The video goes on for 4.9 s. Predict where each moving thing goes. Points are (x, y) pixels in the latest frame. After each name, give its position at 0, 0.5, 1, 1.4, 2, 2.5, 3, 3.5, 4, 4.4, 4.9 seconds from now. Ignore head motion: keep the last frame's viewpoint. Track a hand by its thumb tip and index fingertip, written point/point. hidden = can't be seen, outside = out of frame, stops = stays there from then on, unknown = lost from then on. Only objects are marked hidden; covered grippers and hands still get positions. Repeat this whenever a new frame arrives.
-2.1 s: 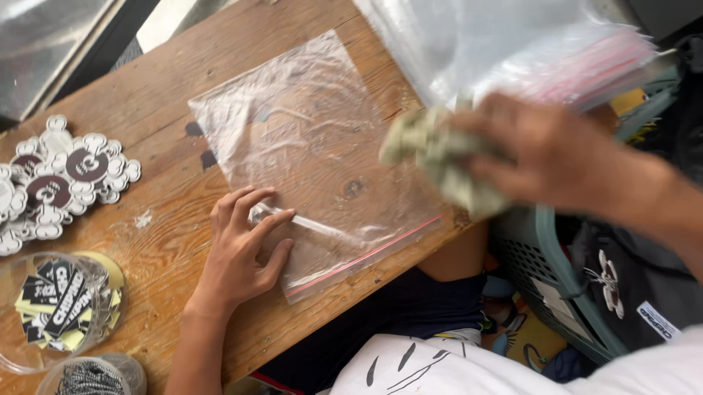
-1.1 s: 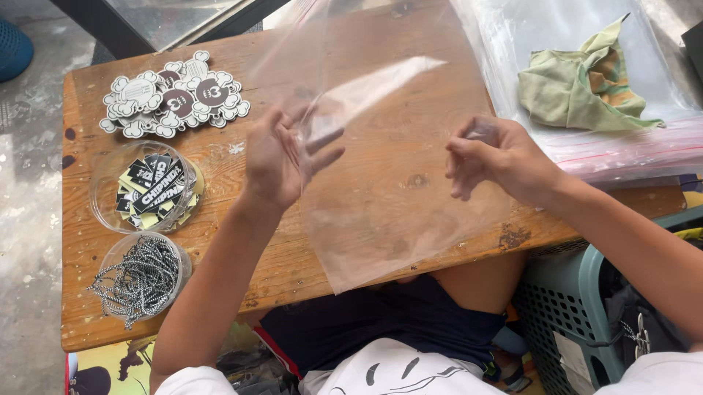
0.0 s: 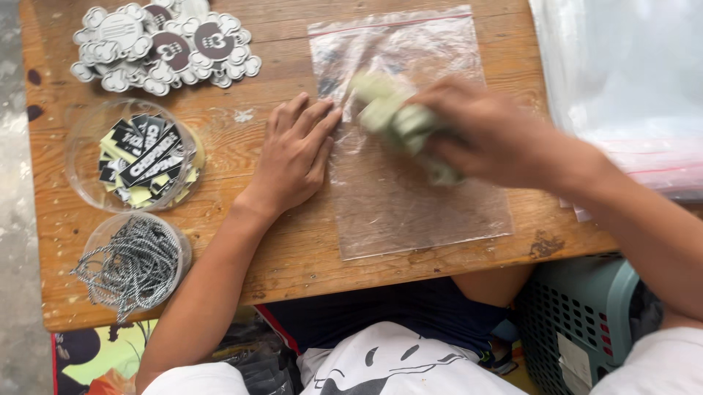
light green cloth: (404, 126) (359, 237) (369, 114) (338, 32) (421, 52) (458, 48) (504, 78) (530, 160) (402, 191) (371, 203) (344, 41)
left hand: (331, 140)/(340, 111) (330, 143)/(318, 89) (363, 186)/(323, 101) (373, 199)/(325, 107) (370, 196)/(349, 119) (369, 197)/(349, 120) (369, 198)/(352, 124) (368, 199)/(352, 123) (339, 170)/(343, 115) (346, 182)/(333, 102) (364, 188)/(328, 107)
right hand: (430, 148)/(409, 110) (344, 264)/(326, 249) (344, 128)/(318, 130) (313, 56)/(308, 32) (397, 76)/(397, 71) (428, 74)/(436, 42) (486, 99)/(490, 69) (519, 192)/(513, 155) (349, 212)/(326, 199) (338, 238)/(316, 230) (330, 71)/(316, 52)

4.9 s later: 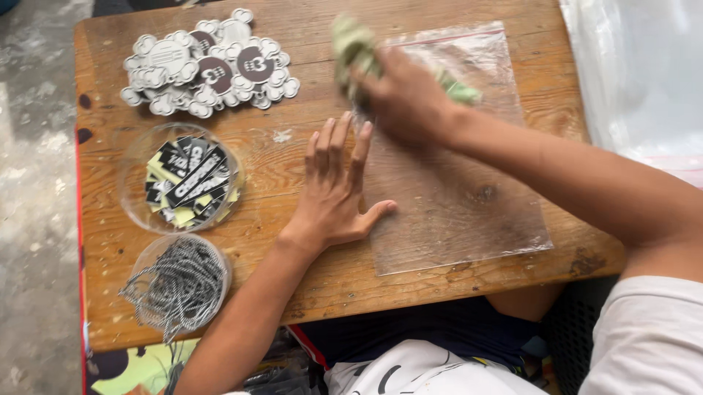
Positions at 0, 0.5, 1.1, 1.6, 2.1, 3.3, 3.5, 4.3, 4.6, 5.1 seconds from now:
clear zip bag with red seal: (450, 151) (450, 151) (457, 153) (466, 117) (435, 140) (429, 146) (438, 148) (433, 131) stops
light green cloth: (379, 64) (518, 110) (691, 132) (679, 135) stops
black pouch with skull tag: outside outside outside outside outside hidden hidden outside outside (662, 292)
left hand: (400, 206)/(367, 129) (395, 201)/(399, 153) (405, 184)/(409, 186) (381, 125)/(388, 120) (435, 260)/(421, 240) (360, 246)/(364, 232) (415, 279)/(382, 228) outside outside (572, 209)/(543, 171)
right hand: (364, 92)/(350, 75) (525, 147)/(512, 118) outside (553, 187)/(547, 184) (505, 161)/(518, 138) (531, 226)/(528, 193) (516, 270)/(527, 217) outside outside (694, 325)/(680, 278)

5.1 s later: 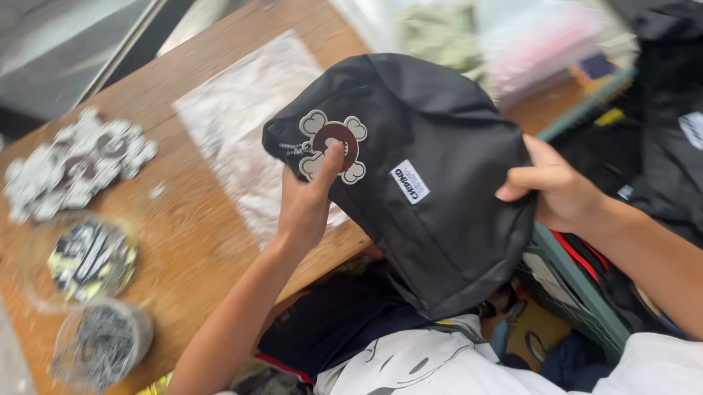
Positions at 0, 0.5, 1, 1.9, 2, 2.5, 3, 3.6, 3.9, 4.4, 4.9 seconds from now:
clear zip bag with red seal: (264, 126) (264, 126) (264, 126) (282, 132) (280, 131) (264, 124) (268, 121) (271, 123) (276, 123) (285, 114) (289, 116)
black pouch with skull tag: (423, 176) (297, 204) (296, 201) (414, 235) (422, 227) (390, 199) (326, 193) (329, 179) (309, 161) (295, 124) (283, 109)
left hand: (339, 145)/(334, 127) (253, 164)/(255, 164) (257, 168)/(270, 171) (299, 200)/(293, 204) (299, 195)/(291, 199) (303, 163)/(294, 167) (327, 217)/(282, 183) (320, 239)/(279, 194) (319, 249)/(283, 195) (300, 216)/(267, 187) (268, 218)/(277, 196)
right hand: (503, 190)/(484, 159) (325, 209)/(278, 152) (298, 215)/(271, 167) (424, 232)/(371, 207) (424, 226)/(377, 200) (355, 183)/(346, 147) (339, 215)/(327, 136) (401, 232)/(339, 126) (375, 199)/(348, 139) (358, 160)/(348, 141) (388, 149)/(367, 147)

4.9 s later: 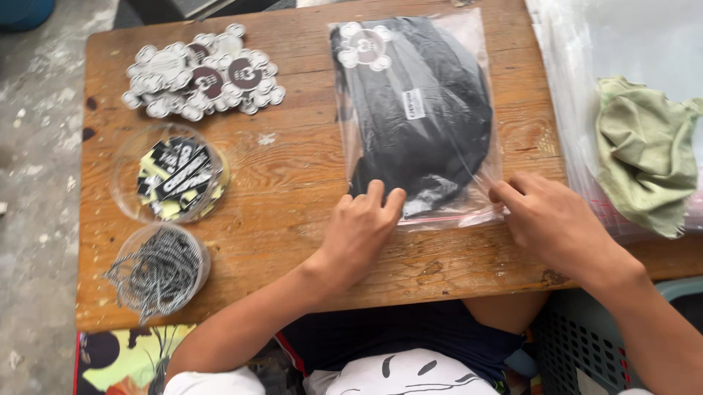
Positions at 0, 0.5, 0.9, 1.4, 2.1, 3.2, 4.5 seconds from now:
black sticker with white lettering: hidden hidden hidden (134, 202) (481, 230) (402, 112) (414, 118)
left hand: (365, 220)/(390, 207) (205, 236)/(192, 227) (127, 218)/(141, 209) (99, 219)/(100, 235) (414, 190)/(424, 197) (405, 227)/(407, 203) (403, 228)/(402, 213)
right hand: (521, 214)/(501, 201) (317, 225)/(322, 206) (205, 176)/(189, 164) (142, 207)/(119, 182) (530, 243)/(525, 224) (414, 258)/(414, 198) (520, 210)/(518, 213)

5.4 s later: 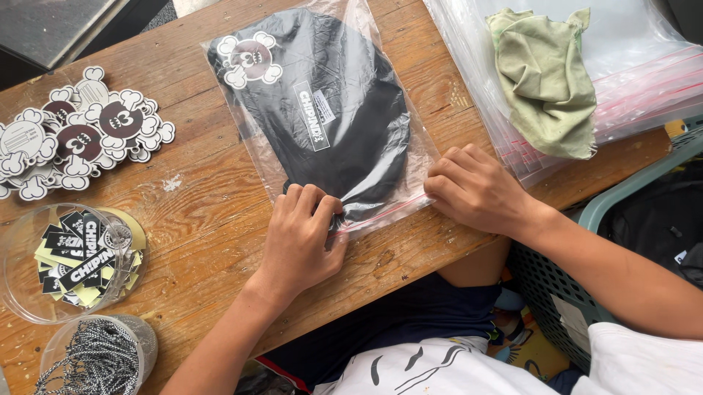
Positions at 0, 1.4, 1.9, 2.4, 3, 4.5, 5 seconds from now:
clear zip bag with red seal: (321, 118) (325, 125) (326, 123) (326, 123) (328, 121) (333, 120) (335, 123)
right hand: (425, 185)/(428, 187) (407, 201)/(408, 206) (402, 206)/(403, 209) (395, 206)/(396, 207) (388, 209)/(388, 210) (377, 215)/(378, 214) (384, 211)/(384, 212)

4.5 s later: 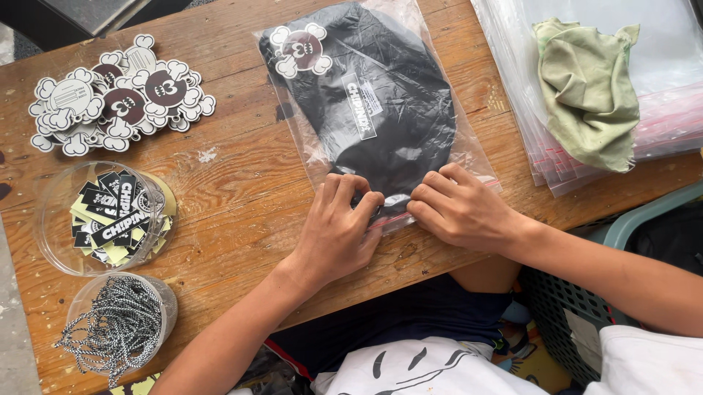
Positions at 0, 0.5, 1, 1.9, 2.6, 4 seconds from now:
left hand: (378, 221)/(378, 207) (378, 221)/(377, 203) (378, 224)/(382, 204) (368, 232)/(383, 205) (366, 231)/(381, 204) (352, 258)/(380, 204)
right hand: (411, 206)/(411, 206) (418, 203)/(417, 205) (414, 209)/(410, 212) (403, 216)/(401, 217) (389, 223)/(388, 218) (374, 227)/(374, 224)

